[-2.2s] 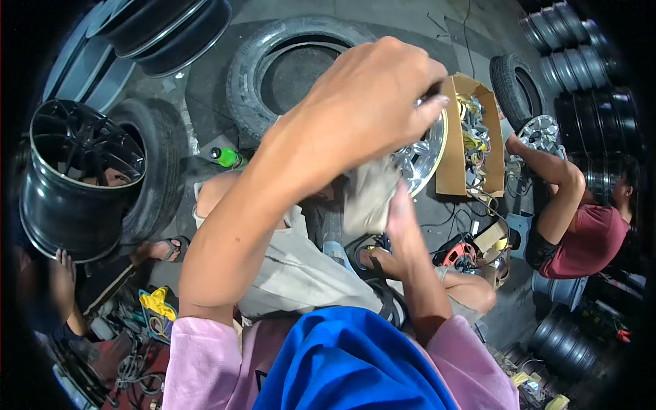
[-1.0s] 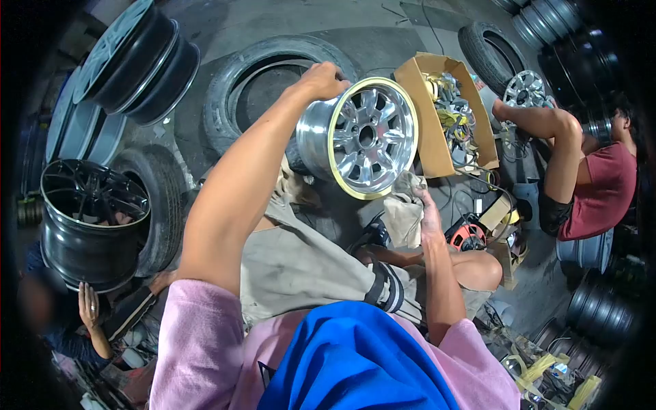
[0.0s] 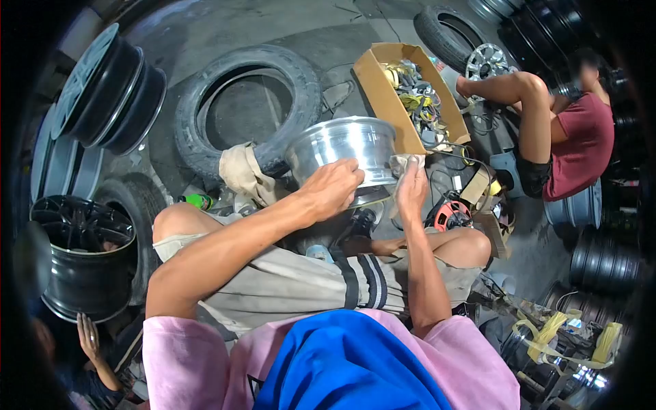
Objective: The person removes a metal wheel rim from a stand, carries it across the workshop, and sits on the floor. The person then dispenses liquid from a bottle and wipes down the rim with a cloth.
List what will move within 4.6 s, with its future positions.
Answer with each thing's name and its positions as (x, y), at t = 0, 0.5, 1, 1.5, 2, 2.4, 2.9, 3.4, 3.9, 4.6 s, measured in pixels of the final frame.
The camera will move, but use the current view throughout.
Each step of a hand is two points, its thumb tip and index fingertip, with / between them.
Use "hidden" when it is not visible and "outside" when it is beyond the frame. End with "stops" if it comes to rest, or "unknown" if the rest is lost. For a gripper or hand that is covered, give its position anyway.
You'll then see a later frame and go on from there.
silver alloy wheel rim: (344, 152) (342, 164) (329, 172) (367, 162) (367, 156) (337, 153) (326, 149) (337, 147) (338, 152) (330, 145)
beige wiping cloth: (402, 174) (392, 183) (385, 154) (419, 193) (382, 195) (330, 166) (349, 165) (392, 170) (385, 190) (321, 177)
left hand: (351, 194)/(354, 181) (336, 208)/(338, 194) (330, 208)/(338, 197) (315, 138)/(330, 126) (307, 99)/(301, 91) (304, 124)/(298, 116) (299, 139)/(299, 134) (304, 122)/(297, 118) (308, 114)/(306, 109) (237, 98)/(237, 91)
right hand: (413, 156)/(406, 155) (412, 137)/(405, 143) (358, 131)/(369, 130) (417, 127)/(415, 131) (402, 142)/(404, 149) (343, 116)/(356, 120) (347, 113)/(363, 113) (392, 149)/(399, 150) (386, 172)/(390, 164) (334, 182)/(327, 179)

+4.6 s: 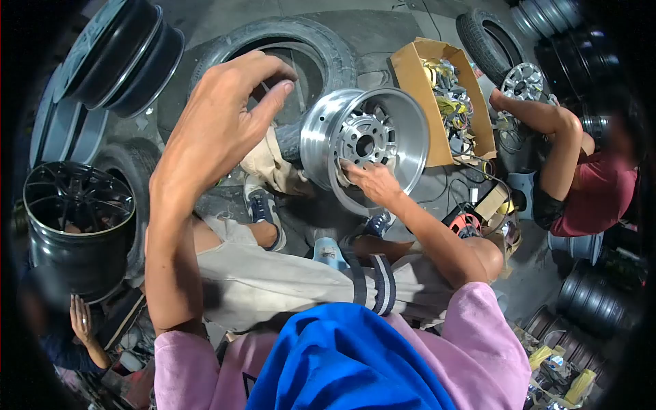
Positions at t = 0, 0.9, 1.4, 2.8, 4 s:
beige wiping cloth: (346, 172) (355, 184) (379, 153) (365, 203) (363, 166)
left hand: (288, 87)/(287, 76) (298, 122)/(288, 110) (268, 128)/(262, 116) (388, 205)/(383, 182) (343, 114)/(340, 127)
right hand: (359, 180)/(352, 176) (361, 187)/(358, 176) (381, 140)/(383, 128) (397, 189)/(389, 170) (423, 185)/(419, 167)

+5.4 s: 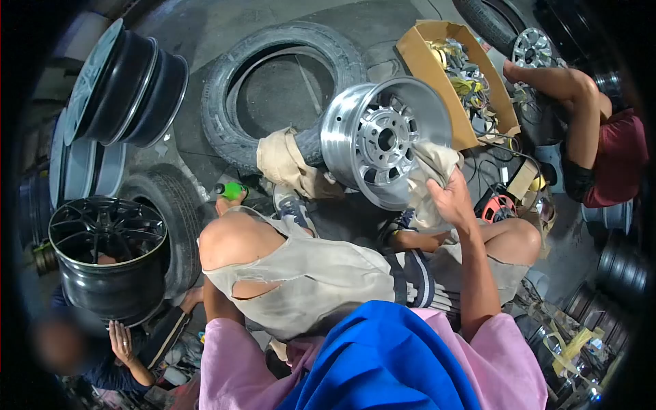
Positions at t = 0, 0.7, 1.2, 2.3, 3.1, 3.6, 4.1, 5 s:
beige wiping cloth: (430, 182) (480, 203) (525, 251) (382, 234) (396, 234) (390, 134) (377, 126) (402, 183)
green plastic bottle with black cap: (232, 191) (297, 253) (426, 259) (332, 221) (338, 220) (285, 147) (220, 127) (218, 129)
left hand: (246, 194)/(231, 192) (273, 173)/(251, 133) (378, 171)/(381, 124) (299, 221)/(302, 208) (314, 217)/(326, 205) (295, 165)/(276, 140) (236, 141)/(221, 112) (239, 139)/(228, 108)
right hand: (431, 182)/(426, 152) (477, 209)/(483, 173) (516, 248)/(534, 213) (377, 219)/(370, 220) (393, 221)/(378, 216) (390, 142)/(390, 132) (380, 141)/(380, 139) (395, 176)/(398, 171)

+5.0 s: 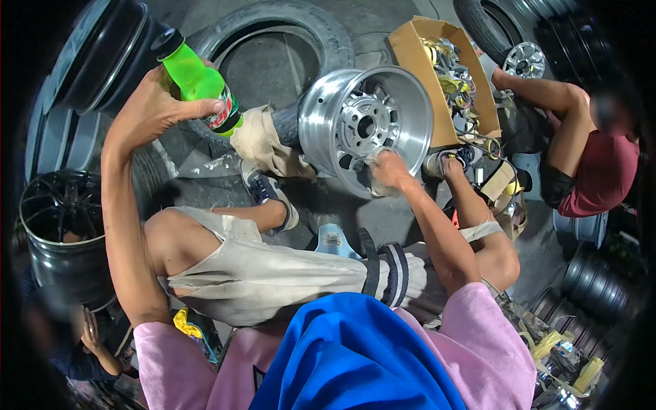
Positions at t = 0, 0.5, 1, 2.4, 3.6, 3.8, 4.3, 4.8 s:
beige wiping cloth: (377, 172) (362, 103) (394, 164) (362, 177) (367, 162) (368, 168) (365, 169) (378, 162)
green plastic bottle with black cap: (199, 84) (201, 86) (204, 87) (227, 84) (250, 79) (249, 81) (256, 84) (260, 84)
left hand: (218, 107)/(210, 74) (220, 105)/(211, 77) (221, 109)/(213, 78) (243, 110)/(235, 79) (265, 103)/(256, 73) (262, 102)/(255, 74) (267, 103)/(261, 75) (272, 103)/(263, 79)
right hand: (371, 165)/(375, 160) (363, 118)/(363, 109) (392, 144)/(393, 142) (361, 179)/(358, 172) (361, 170)/(361, 162) (362, 174)/(362, 166) (358, 173)/(363, 167) (371, 176)/(372, 170)

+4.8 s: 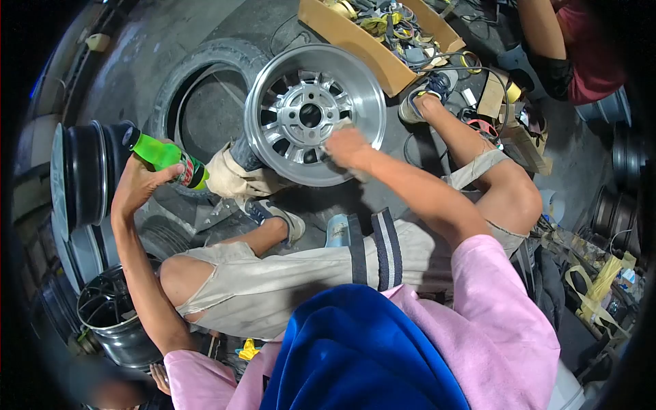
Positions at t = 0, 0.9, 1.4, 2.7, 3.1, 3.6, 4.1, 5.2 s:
beige wiping cloth: (338, 141) (291, 80) (328, 169) (307, 141) (308, 159) (319, 158) (339, 148) (344, 192)
green plastic bottle with black cap: (167, 159) (160, 166) (155, 168) (240, 140) (232, 141) (231, 147) (255, 142) (288, 193)
left hand: (180, 168)/(171, 151) (172, 174)/(165, 155) (169, 182)/(161, 160) (270, 160)/(257, 157) (262, 156)/(250, 151) (260, 169)/(247, 159) (282, 161)/(269, 153) (279, 210)/(270, 197)
right hand: (338, 157)/(337, 152) (299, 93)/(294, 88) (316, 165)/(322, 162) (346, 129)/(342, 132) (330, 129)/(327, 136) (331, 109)/(324, 110) (388, 90)/(334, 96) (344, 196)/(321, 184)

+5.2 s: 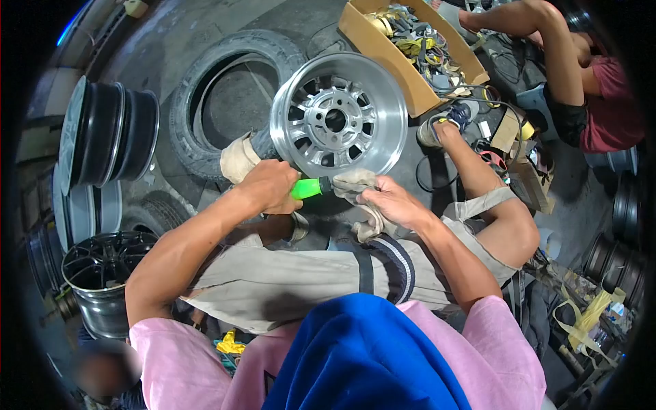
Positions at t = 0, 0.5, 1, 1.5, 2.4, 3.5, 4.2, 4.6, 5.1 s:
beige wiping cloth: (361, 197) (369, 201) (365, 202) (388, 145) (349, 89) (339, 88) (344, 88) (342, 87) (331, 88)
green plastic bottle with black cap: (305, 189) (313, 191) (308, 195) (261, 169) (205, 165) (200, 163) (199, 162) (200, 157) (214, 134)
left hand: (294, 203)/(287, 189) (301, 205)/(287, 193) (303, 211)/(306, 194) (276, 188)/(277, 162) (221, 180)/(219, 152) (215, 179)/(212, 149) (216, 181)/(214, 152) (220, 172)/(218, 149) (236, 149)/(234, 128)
right hand: (361, 200)/(340, 186) (364, 194)/(350, 189) (363, 199)/(346, 191) (378, 124)/(373, 116) (347, 104)/(344, 89) (349, 98)/(343, 88) (348, 93)/(347, 87) (339, 90)/(340, 84) (330, 94)/(330, 86)

